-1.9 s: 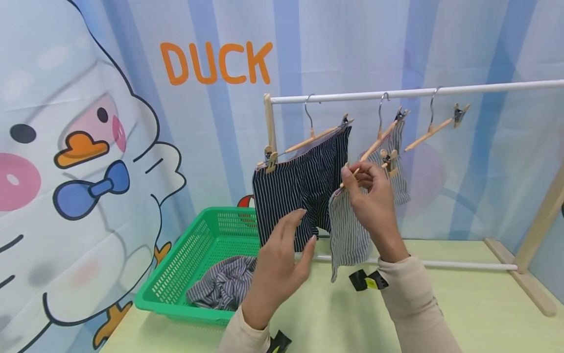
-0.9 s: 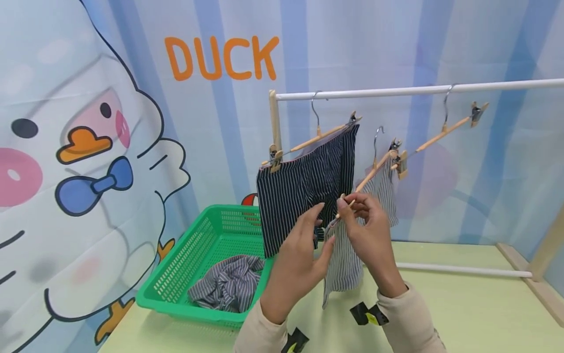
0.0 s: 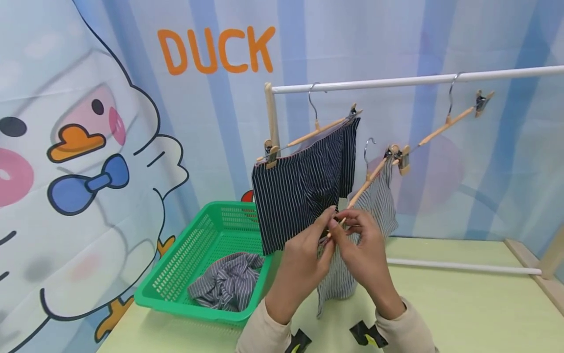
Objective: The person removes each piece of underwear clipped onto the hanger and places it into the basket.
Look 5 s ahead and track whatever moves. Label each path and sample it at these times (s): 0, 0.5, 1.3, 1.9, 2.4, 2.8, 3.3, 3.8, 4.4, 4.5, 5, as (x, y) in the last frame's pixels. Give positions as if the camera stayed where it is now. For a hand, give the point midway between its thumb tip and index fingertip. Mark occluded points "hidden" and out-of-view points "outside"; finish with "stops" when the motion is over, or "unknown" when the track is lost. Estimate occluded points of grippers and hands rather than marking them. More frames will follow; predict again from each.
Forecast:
wooden clip hanger: (367, 184) (366, 183) (375, 187) (386, 194) (382, 198) (379, 203) (382, 214) (381, 218) stops
light gray striped boxer briefs: (374, 203) (376, 206) (387, 216) (365, 245) (367, 250) (363, 251) (363, 263) (366, 267) (368, 271) stops
left hand: (330, 220) (328, 222) (327, 223) (326, 225) (315, 222) (309, 222) (305, 226) (301, 224) (304, 219) stops
right hand: (328, 216) (323, 222) (329, 223) (382, 211) (411, 210) (433, 212) (438, 197) (434, 200) (440, 205) stops

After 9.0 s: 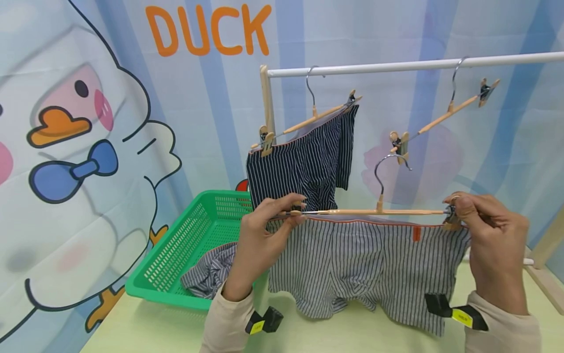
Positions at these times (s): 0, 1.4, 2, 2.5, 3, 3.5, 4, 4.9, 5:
light gray striped boxer briefs: (363, 267) (326, 279) (325, 278) (327, 279) (327, 279) (327, 280) stops
left hand: (301, 207) (306, 196) stops
right hand: (438, 194) (432, 190) (430, 190) stops

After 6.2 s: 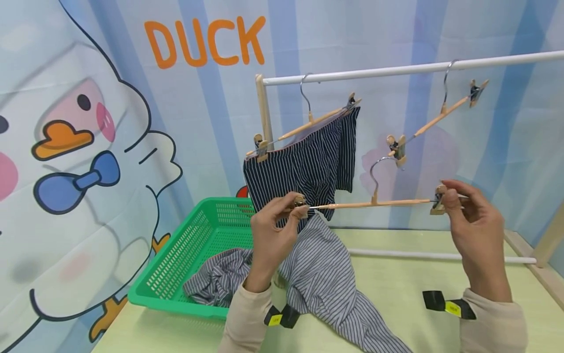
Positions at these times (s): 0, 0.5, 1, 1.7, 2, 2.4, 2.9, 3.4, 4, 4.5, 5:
wooden clip hanger: (375, 203) (361, 188) (352, 183) (350, 162) (357, 150) (364, 136) (367, 120) (370, 112) (376, 113) (370, 110) (373, 117)
left hand: (302, 200) (293, 194) (288, 193) (291, 177) (299, 166) (304, 154) (309, 142) (315, 133) (326, 135) (323, 128) (328, 135)
right hand: (430, 186) (437, 184) (422, 185) (397, 201) (399, 203) (397, 208) (394, 218) (389, 221) (384, 223) stops

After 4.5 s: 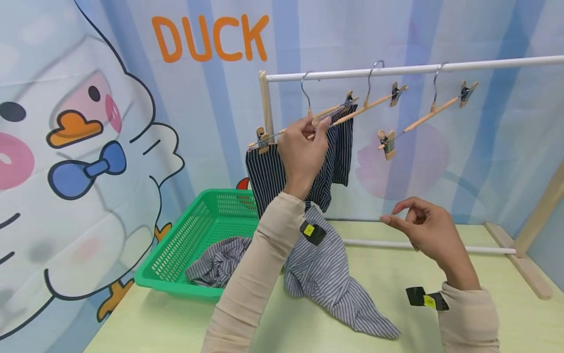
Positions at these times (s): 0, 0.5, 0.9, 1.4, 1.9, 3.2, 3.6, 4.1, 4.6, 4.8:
left hand: (322, 124) (326, 131) (323, 135) (313, 148) (308, 167) (319, 203) (324, 214) (329, 238) (329, 265) (326, 270)

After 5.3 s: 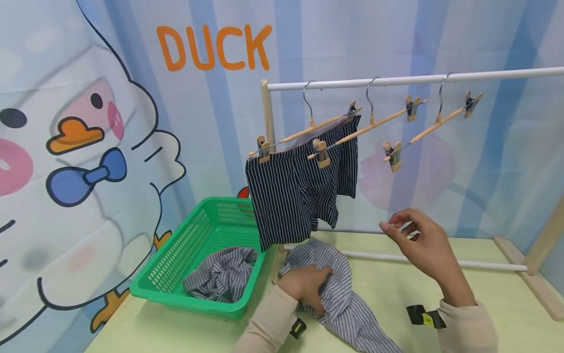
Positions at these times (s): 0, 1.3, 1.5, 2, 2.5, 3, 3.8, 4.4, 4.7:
light gray striped boxer briefs: (337, 296) (336, 294) (336, 291) (333, 280) (327, 268) (320, 261) (299, 250) (266, 241) (252, 244)
left hand: (322, 285) (320, 266) (320, 263) (315, 254) (308, 246) (301, 240) (282, 229) (249, 216) (237, 216)
right hand: (377, 221) (379, 221) (380, 221) (381, 223) (384, 227) stops

